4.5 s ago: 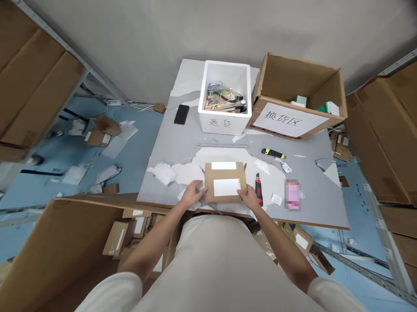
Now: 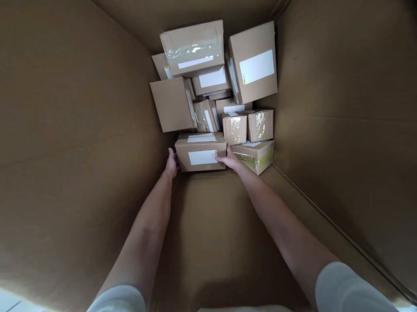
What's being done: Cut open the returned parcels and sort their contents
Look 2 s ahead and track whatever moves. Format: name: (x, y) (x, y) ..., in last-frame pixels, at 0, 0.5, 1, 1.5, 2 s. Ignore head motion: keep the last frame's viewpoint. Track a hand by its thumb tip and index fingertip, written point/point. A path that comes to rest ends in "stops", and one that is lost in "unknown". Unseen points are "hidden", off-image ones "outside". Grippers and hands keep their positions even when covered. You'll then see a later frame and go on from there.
cardboard parcel with wide white label: (201, 152) (200, 152) (215, 177) hidden outside
left hand: (170, 148)/(182, 152) (170, 153)/(182, 154) (177, 190)/(179, 176) unknown
right hand: (214, 159)/(223, 144) (217, 159)/(222, 149) (258, 194)/(263, 165) unknown

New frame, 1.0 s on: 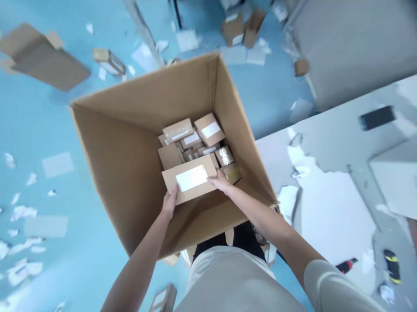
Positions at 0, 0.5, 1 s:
cardboard parcel with wide white label: (190, 179) (320, 207) (408, 236)
left hand: (175, 185)/(176, 186) (292, 209)/(275, 196) (388, 207)/(356, 206)
right hand: (207, 179)/(210, 170) (369, 222)/(355, 204) outside

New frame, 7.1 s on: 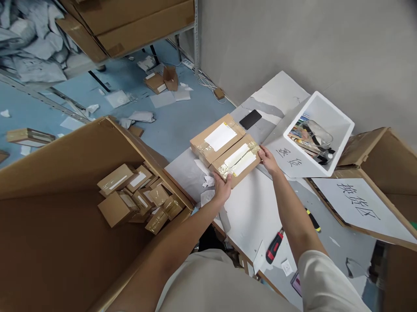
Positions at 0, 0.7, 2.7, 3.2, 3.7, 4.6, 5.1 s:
cardboard parcel with yellow tape across label: (237, 161) (229, 165) stops
small taped cardboard parcel: (115, 209) (115, 209) (117, 208) (61, 227) (240, 206) (241, 181) (242, 190)
left hand: (229, 174)/(212, 171) (192, 195)/(191, 188) (107, 221)/(109, 220) unknown

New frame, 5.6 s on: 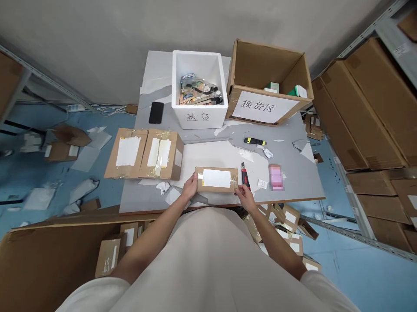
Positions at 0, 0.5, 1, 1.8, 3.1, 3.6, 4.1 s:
left hand: (197, 174)/(199, 176) (198, 188)/(197, 179) (199, 183)/(198, 181) unknown
right hand: (236, 189)/(237, 189) (239, 192)/(238, 182) (235, 185)/(234, 183) (234, 195)/(233, 184) (234, 186)/(235, 182) (237, 178)/(235, 181) (234, 192)/(235, 186)

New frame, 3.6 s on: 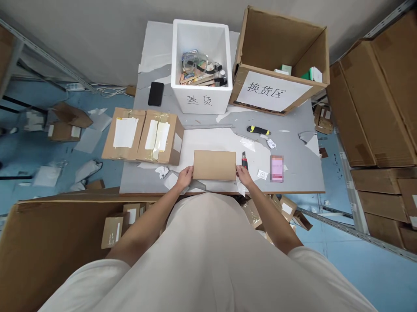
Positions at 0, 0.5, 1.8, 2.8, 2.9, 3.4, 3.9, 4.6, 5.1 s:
red and black utility knife: (244, 161) (244, 161) (252, 157) (210, 160) (209, 160) (247, 161) (257, 167) (254, 174) (253, 171)
right hand: (236, 167)/(234, 170) (232, 179)/(234, 174) (250, 164)/(252, 157) (221, 164)/(207, 160) (222, 164)/(208, 160) (257, 164)/(240, 161) (277, 171)/(256, 165) (253, 179)/(252, 170) (253, 179)/(251, 169)

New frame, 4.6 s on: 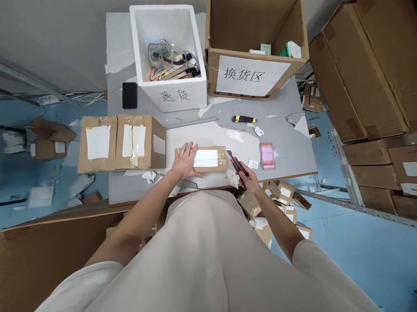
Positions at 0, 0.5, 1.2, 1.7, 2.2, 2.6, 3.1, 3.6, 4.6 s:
red and black utility knife: (238, 166) (237, 164) (241, 172) (232, 162) (215, 127) (226, 147) (229, 161) (232, 146) (236, 168)
left hand: (203, 176)/(198, 146) (202, 172)/(197, 144) (201, 172)/(196, 143) (182, 150)/(184, 148) (195, 173)/(193, 171) (193, 157)/(184, 146) (186, 143)/(184, 138) (189, 169)/(185, 148) (200, 173)/(194, 149)
right hand: (239, 172)/(240, 162) (240, 171)/(239, 161) (247, 178)/(243, 169) (232, 161)/(232, 161) (212, 128)/(214, 128) (224, 150)/(226, 149) (229, 161)/(230, 161) (231, 151)/(230, 149) (238, 176)/(235, 165)

